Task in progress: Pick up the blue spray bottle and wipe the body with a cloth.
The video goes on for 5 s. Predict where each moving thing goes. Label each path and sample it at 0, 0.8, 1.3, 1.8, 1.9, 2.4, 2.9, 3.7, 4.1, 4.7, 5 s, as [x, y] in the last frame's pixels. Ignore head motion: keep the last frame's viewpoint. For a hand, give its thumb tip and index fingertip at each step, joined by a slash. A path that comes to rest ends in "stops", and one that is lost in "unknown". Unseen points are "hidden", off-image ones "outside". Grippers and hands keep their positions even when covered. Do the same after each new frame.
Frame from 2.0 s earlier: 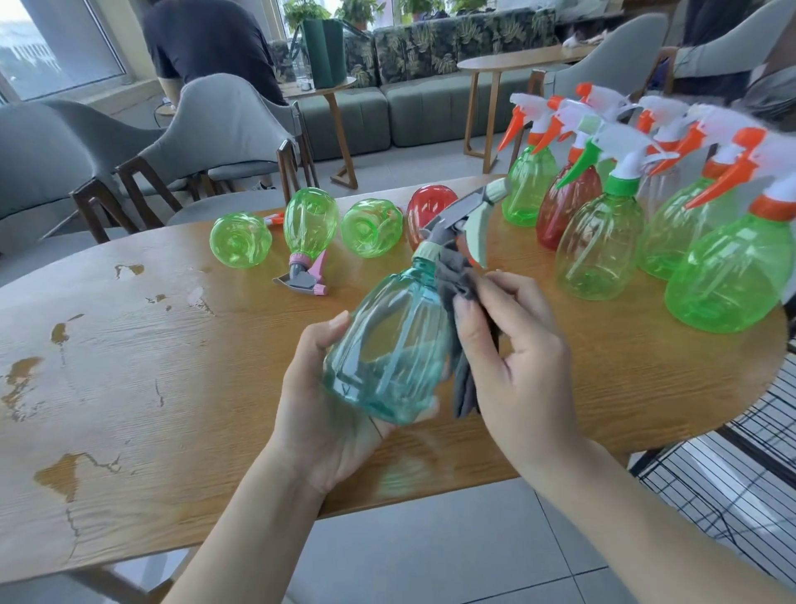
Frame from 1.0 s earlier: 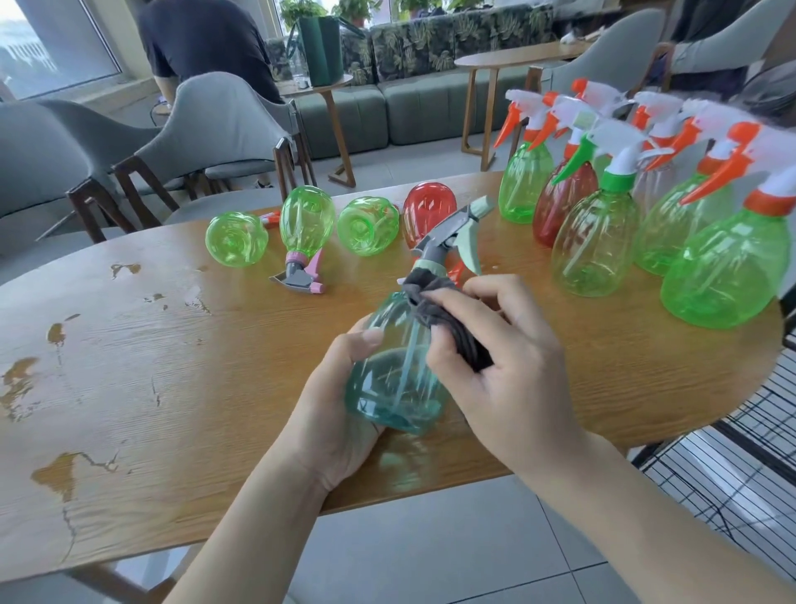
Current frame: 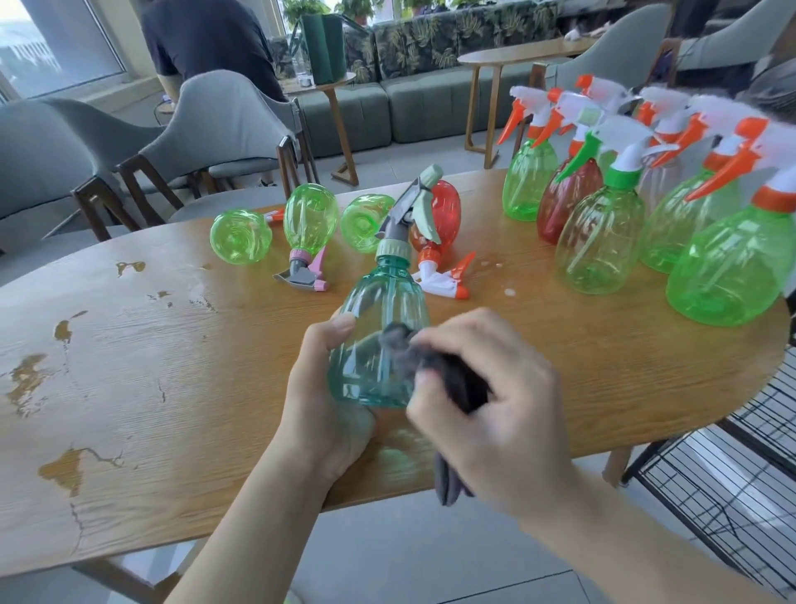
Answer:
blue spray bottle with gray head: [379, 318] hidden hidden [354, 310] [348, 307] [352, 310] [381, 319] [439, 317] [445, 319] [436, 321] [431, 321]
dark gray cloth: [445, 374] hidden hidden [454, 340] [432, 373] [447, 351] [476, 308] [518, 246] [501, 256] [509, 258] [538, 253]

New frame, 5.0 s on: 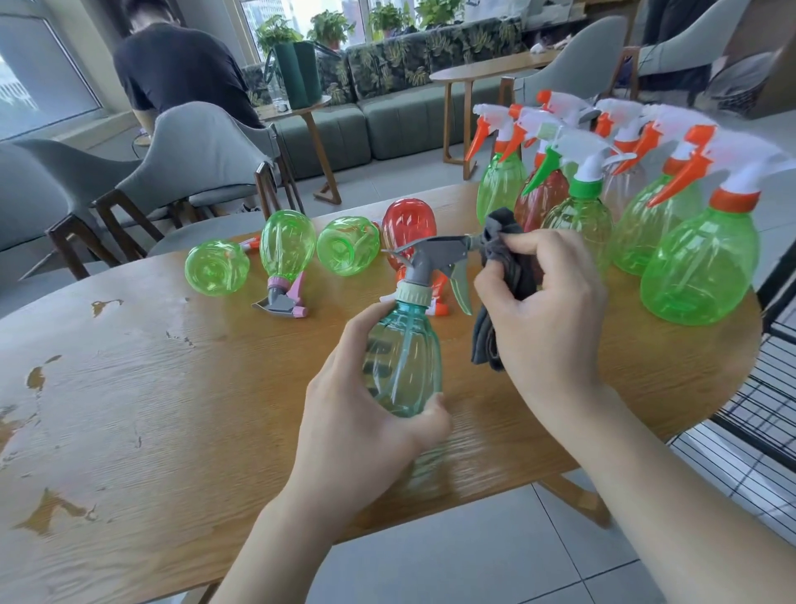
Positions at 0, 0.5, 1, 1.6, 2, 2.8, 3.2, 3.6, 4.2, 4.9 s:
blue spray bottle with gray head: [405, 344] [403, 344] [398, 344] [379, 342] [373, 344] [389, 348] [378, 345] [392, 348] [402, 344] [397, 339]
dark gray cloth: [507, 268] [474, 287] [462, 292] [456, 324] [474, 305] [455, 303] [464, 300] [507, 260] [463, 312] [446, 335]
left hand: [443, 413]/[410, 311] [436, 413]/[406, 314] [432, 408]/[399, 314] [419, 395]/[378, 308] [413, 398]/[373, 310] [427, 404]/[387, 308] [419, 400]/[376, 308] [418, 411]/[388, 302] [420, 408]/[394, 299] [406, 405]/[378, 301]
right hand: [500, 261]/[505, 251] [461, 281]/[465, 274] [458, 281]/[455, 262] [446, 320]/[448, 310] [450, 304]/[459, 306] [462, 266]/[445, 275] [457, 289]/[445, 270] [514, 223]/[495, 240] [460, 253]/[430, 249] [432, 294]/[455, 319]

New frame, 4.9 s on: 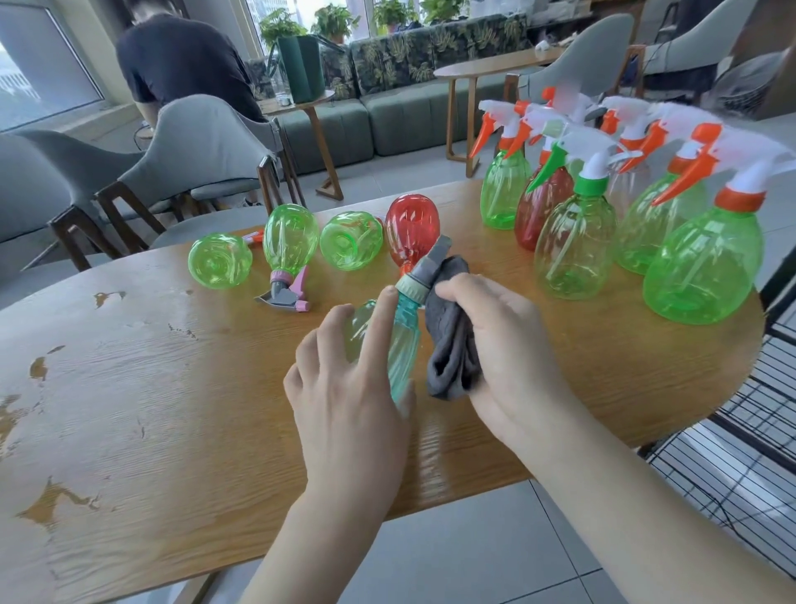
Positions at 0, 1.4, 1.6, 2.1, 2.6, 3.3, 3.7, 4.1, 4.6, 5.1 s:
blue spray bottle with gray head: [400, 334] [414, 334] [411, 330] [427, 335] [447, 336] [442, 341] [445, 333] [440, 339] [428, 333] [415, 331]
dark gray cloth: [450, 330] [449, 280] [441, 282] [449, 284] [465, 212] [439, 257] [476, 233] [449, 255] [500, 255] [499, 275]
left hand: [408, 400]/[382, 295] [464, 361]/[406, 306] [461, 363]/[403, 304] [489, 370]/[418, 300] [481, 376]/[419, 296] [493, 375]/[426, 302] [480, 379]/[420, 298] [482, 376]/[420, 300] [466, 373]/[406, 298] [458, 373]/[397, 304]
right hand: [437, 290]/[459, 314] [445, 274]/[424, 274] [432, 287]/[432, 258] [442, 283]/[436, 265] [466, 215]/[466, 188] [439, 263]/[431, 240] [473, 231]/[469, 210] [443, 262]/[438, 245] [480, 251]/[475, 235] [480, 266]/[475, 250]

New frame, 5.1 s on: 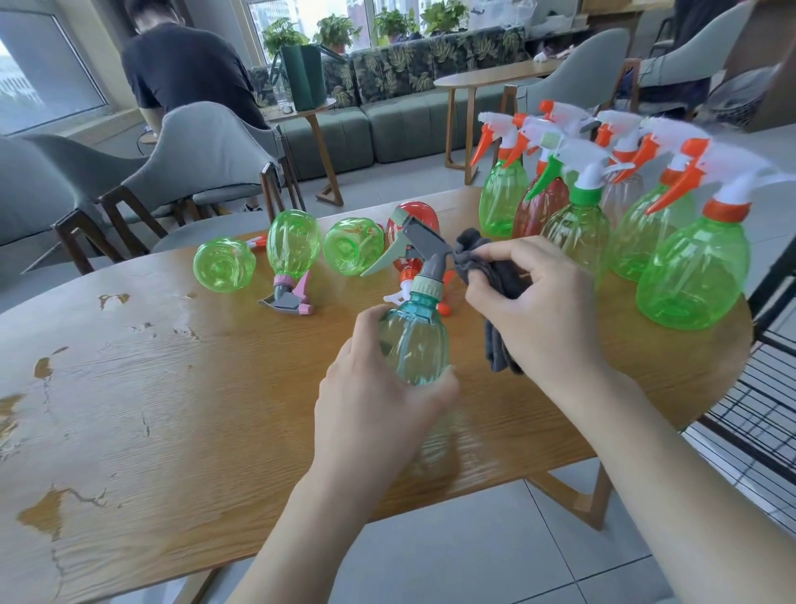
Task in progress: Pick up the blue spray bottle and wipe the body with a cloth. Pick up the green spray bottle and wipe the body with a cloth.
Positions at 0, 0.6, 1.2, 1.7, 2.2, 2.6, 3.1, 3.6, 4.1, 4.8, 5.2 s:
blue spray bottle with gray head: [415, 334] [453, 323] [596, 284] [584, 297] stops
dark gray cloth: [498, 280] [538, 353] [680, 361] [520, 377] [311, 332] [316, 345] [364, 338] [461, 359] [453, 281] [423, 321] [406, 352]
green spray bottle with orange and white head: [225, 264] [225, 264] [225, 264] [225, 264] [225, 264] [229, 266] [214, 273] [352, 304] [387, 321] [378, 341] [374, 329]
left hand: [458, 374]/[399, 307] [499, 351]/[426, 289] [633, 320]/[556, 258] [474, 337]/[427, 285] [249, 261]/[203, 237] [240, 234]/[208, 261] [215, 303]/[225, 274] [342, 357]/[379, 303] [385, 353]/[388, 299] [359, 333]/[375, 309] [362, 322]/[381, 321]
right hand: [479, 271]/[475, 255] [525, 298]/[527, 294] [679, 299]/[681, 305] [483, 315]/[486, 318] [293, 285]/[287, 285] [296, 298]/[292, 301] [343, 287]/[336, 279] [443, 302]/[433, 291] [429, 270]/[414, 247] [403, 321]/[385, 302] [396, 353]/[376, 338]

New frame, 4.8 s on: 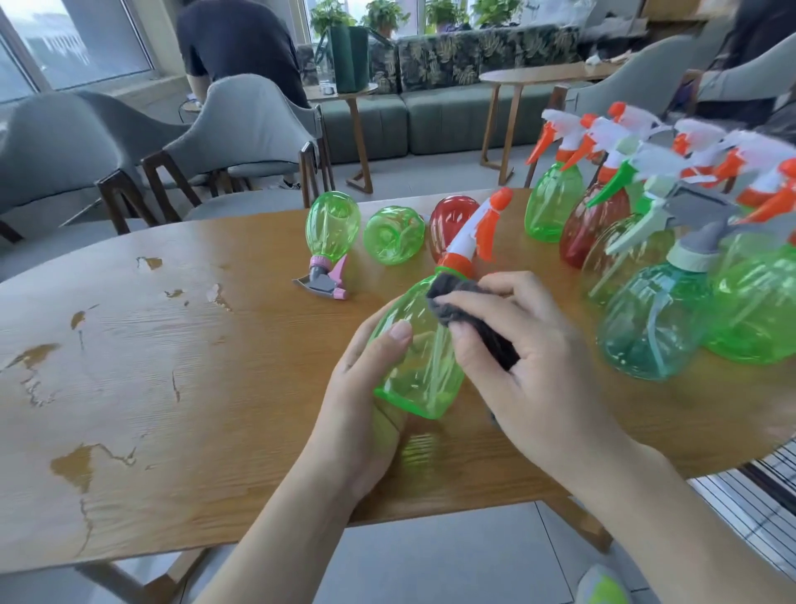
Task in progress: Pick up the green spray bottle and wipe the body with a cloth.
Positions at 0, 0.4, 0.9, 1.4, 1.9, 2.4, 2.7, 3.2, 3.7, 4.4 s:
dark gray cloth: [479, 321] [457, 351] [485, 321] [519, 312] [433, 386] [481, 344] [507, 322] [458, 351] [500, 328] [485, 339]
green spray bottle with orange and white head: [425, 336] [420, 323] [434, 336] [456, 341] [438, 324] [428, 333] [450, 344] [443, 316] [445, 344] [433, 341]
left hand: [410, 325]/[422, 303] [412, 315]/[424, 315] [408, 322]/[434, 304] [443, 335]/[453, 311] [412, 316]/[448, 333] [420, 326]/[442, 313] [430, 323]/[451, 315] [417, 324]/[465, 323] [424, 323]/[444, 316] [418, 325]/[459, 320]
right hand: [459, 319]/[440, 297] [447, 352]/[427, 333] [480, 314]/[461, 290] [503, 303]/[489, 274] [436, 380]/[409, 368] [476, 335]/[460, 307] [493, 314]/[476, 288] [459, 351]/[434, 334] [490, 321]/[471, 295] [481, 327]/[467, 302]

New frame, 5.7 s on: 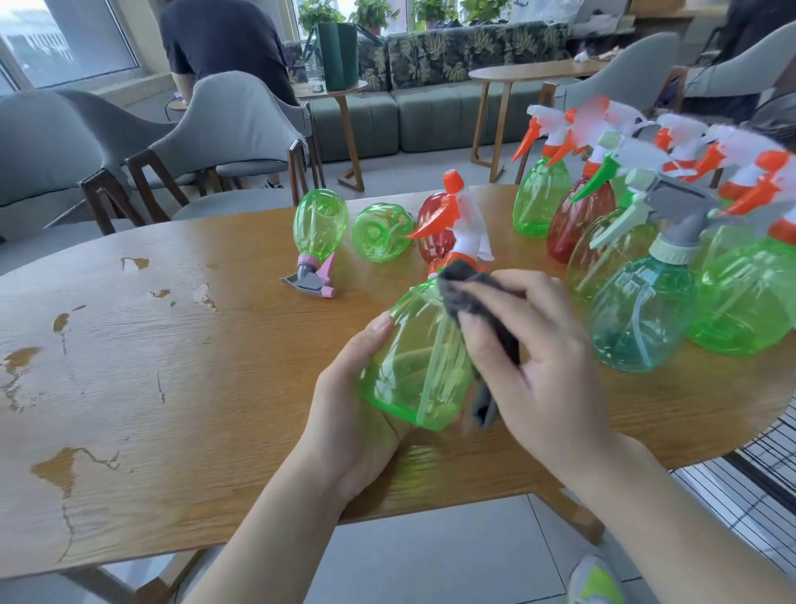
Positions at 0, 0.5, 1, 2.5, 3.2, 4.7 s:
dark gray cloth: [483, 314] [497, 315] [407, 391] [478, 312] [415, 387] [424, 376]
green spray bottle with orange and white head: [423, 341] [437, 345] [415, 328] [423, 346] [417, 322] [427, 320]
left hand: [398, 319]/[445, 311] [422, 326]/[443, 311] [391, 314]/[447, 338] [404, 326]/[439, 312] [396, 319]/[440, 352] [407, 322]/[440, 327]
right hand: [469, 312]/[453, 283] [479, 310]/[464, 281] [408, 388]/[383, 374] [463, 310]/[448, 282] [415, 380]/[399, 369] [430, 360]/[415, 342]

